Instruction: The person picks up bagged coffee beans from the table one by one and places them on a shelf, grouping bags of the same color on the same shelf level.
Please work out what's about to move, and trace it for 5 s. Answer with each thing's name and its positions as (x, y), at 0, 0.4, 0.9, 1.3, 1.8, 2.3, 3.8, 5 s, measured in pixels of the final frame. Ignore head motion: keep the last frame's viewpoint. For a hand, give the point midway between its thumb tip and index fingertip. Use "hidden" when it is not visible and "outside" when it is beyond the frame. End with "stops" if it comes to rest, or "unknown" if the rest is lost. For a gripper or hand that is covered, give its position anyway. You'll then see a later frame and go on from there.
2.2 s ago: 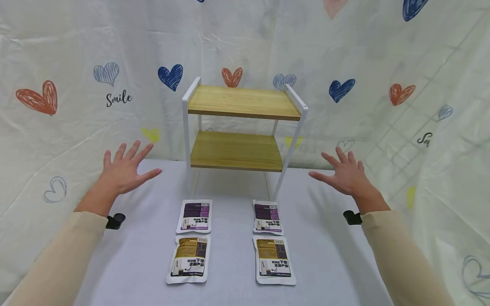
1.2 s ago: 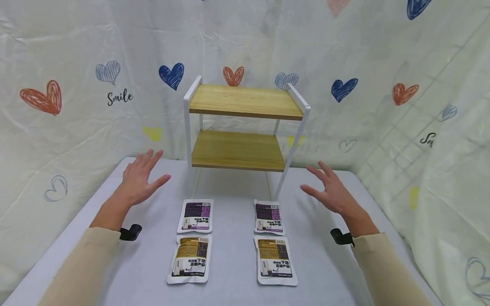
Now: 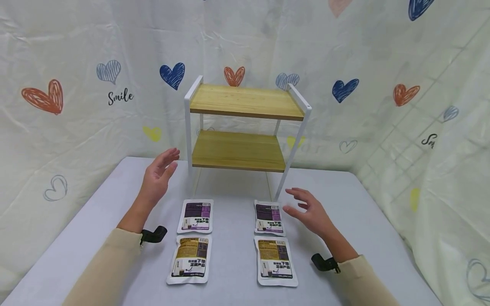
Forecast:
left hand: (183, 157) (188, 155) (193, 148) (194, 148) stops
right hand: (291, 200) (287, 202) (280, 208) (277, 209) (275, 212) (273, 213) stops

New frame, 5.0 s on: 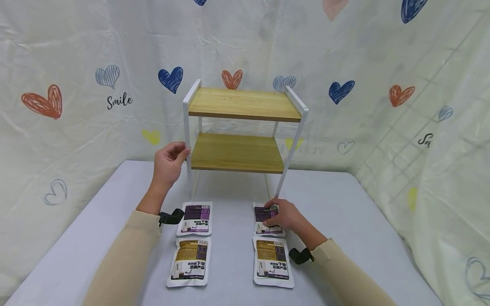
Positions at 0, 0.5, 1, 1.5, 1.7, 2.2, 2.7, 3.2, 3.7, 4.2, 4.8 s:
purple and white coffee bag: (268, 219) (268, 219) (268, 219) (268, 218) (267, 218) (266, 217) (265, 215) (265, 213) (265, 211) (263, 208) (262, 201)
right hand: (270, 216) (270, 216) (271, 216) (270, 215) (269, 214) (268, 213) (268, 212) (269, 209) (270, 208) (268, 205) (267, 199)

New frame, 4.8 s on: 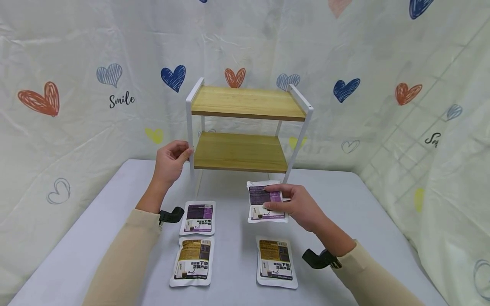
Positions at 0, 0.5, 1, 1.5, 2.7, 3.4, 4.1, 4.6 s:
purple and white coffee bag: (266, 201) (267, 195) (270, 187) (272, 177) (275, 155) (280, 142) (282, 129) (281, 123)
right hand: (271, 200) (272, 192) (276, 183) (278, 174) (283, 150) (286, 137) (290, 124) (289, 118)

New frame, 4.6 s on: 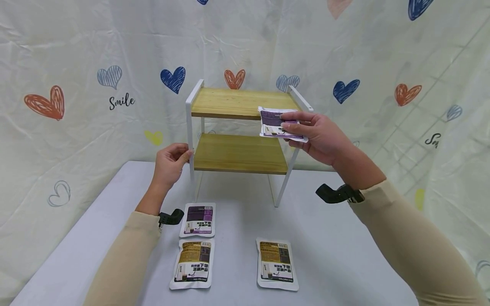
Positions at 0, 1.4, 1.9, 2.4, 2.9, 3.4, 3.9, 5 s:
purple and white coffee bag: (281, 124) (278, 116) (276, 114) (276, 114) (275, 112) (275, 110) (274, 108) (272, 106)

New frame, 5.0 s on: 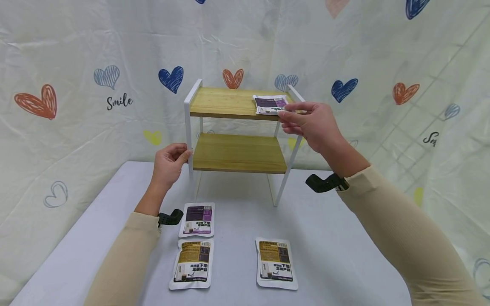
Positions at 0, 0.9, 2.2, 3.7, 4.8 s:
right hand: (289, 109) (288, 108) (286, 107) (289, 110) (277, 144)

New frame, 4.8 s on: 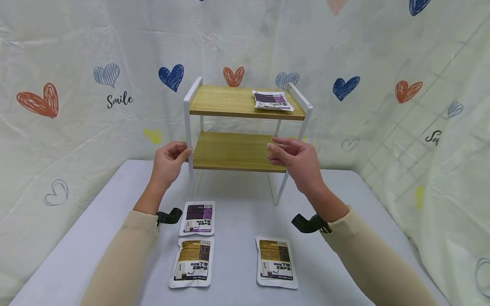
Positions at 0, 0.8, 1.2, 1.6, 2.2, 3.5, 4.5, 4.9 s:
right hand: (277, 142) (253, 170) (241, 180) (232, 189) (217, 202) (209, 213) stops

